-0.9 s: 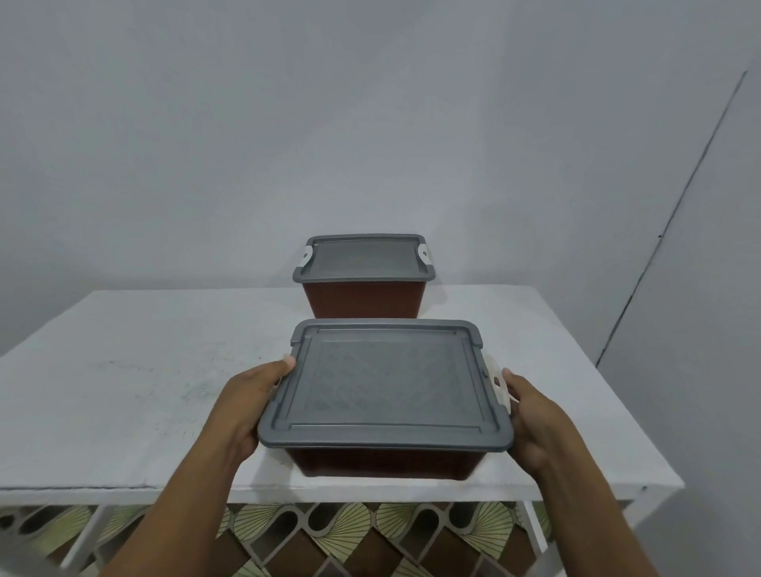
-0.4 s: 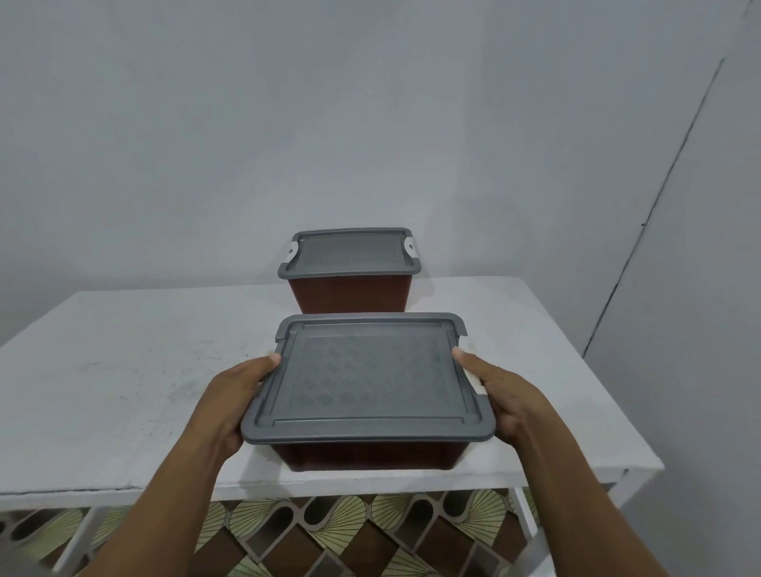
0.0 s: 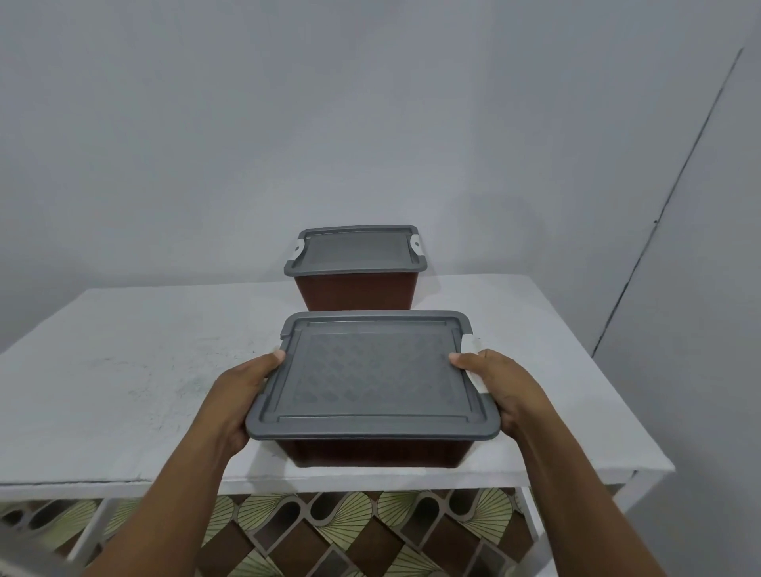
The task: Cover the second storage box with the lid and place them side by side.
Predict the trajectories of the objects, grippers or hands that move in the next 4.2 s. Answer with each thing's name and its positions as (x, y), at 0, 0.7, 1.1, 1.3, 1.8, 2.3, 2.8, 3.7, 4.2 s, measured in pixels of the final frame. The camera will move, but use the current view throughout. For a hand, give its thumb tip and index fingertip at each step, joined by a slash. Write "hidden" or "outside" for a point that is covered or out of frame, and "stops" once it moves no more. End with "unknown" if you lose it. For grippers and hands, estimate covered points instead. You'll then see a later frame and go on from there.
brown storage box with gray lid: (373, 389) (374, 390) (376, 390) (376, 390) (376, 389) (349, 370) (216, 319) (196, 278) (218, 270)
left hand: (283, 349)/(292, 360) (273, 343)/(282, 351) (284, 345)/(280, 375) (287, 343)/(282, 374) (281, 326)/(285, 361) (244, 314)/(245, 344) (106, 263)/(118, 289) (125, 235)/(139, 259) (154, 233)/(168, 256)
right hand: (450, 357)/(462, 368) (452, 356)/(460, 367) (452, 356)/(458, 366) (454, 347)/(457, 366) (471, 331)/(460, 364) (440, 308)/(442, 335) (297, 259)/(313, 278) (256, 240)/(282, 241) (283, 242)/(290, 245)

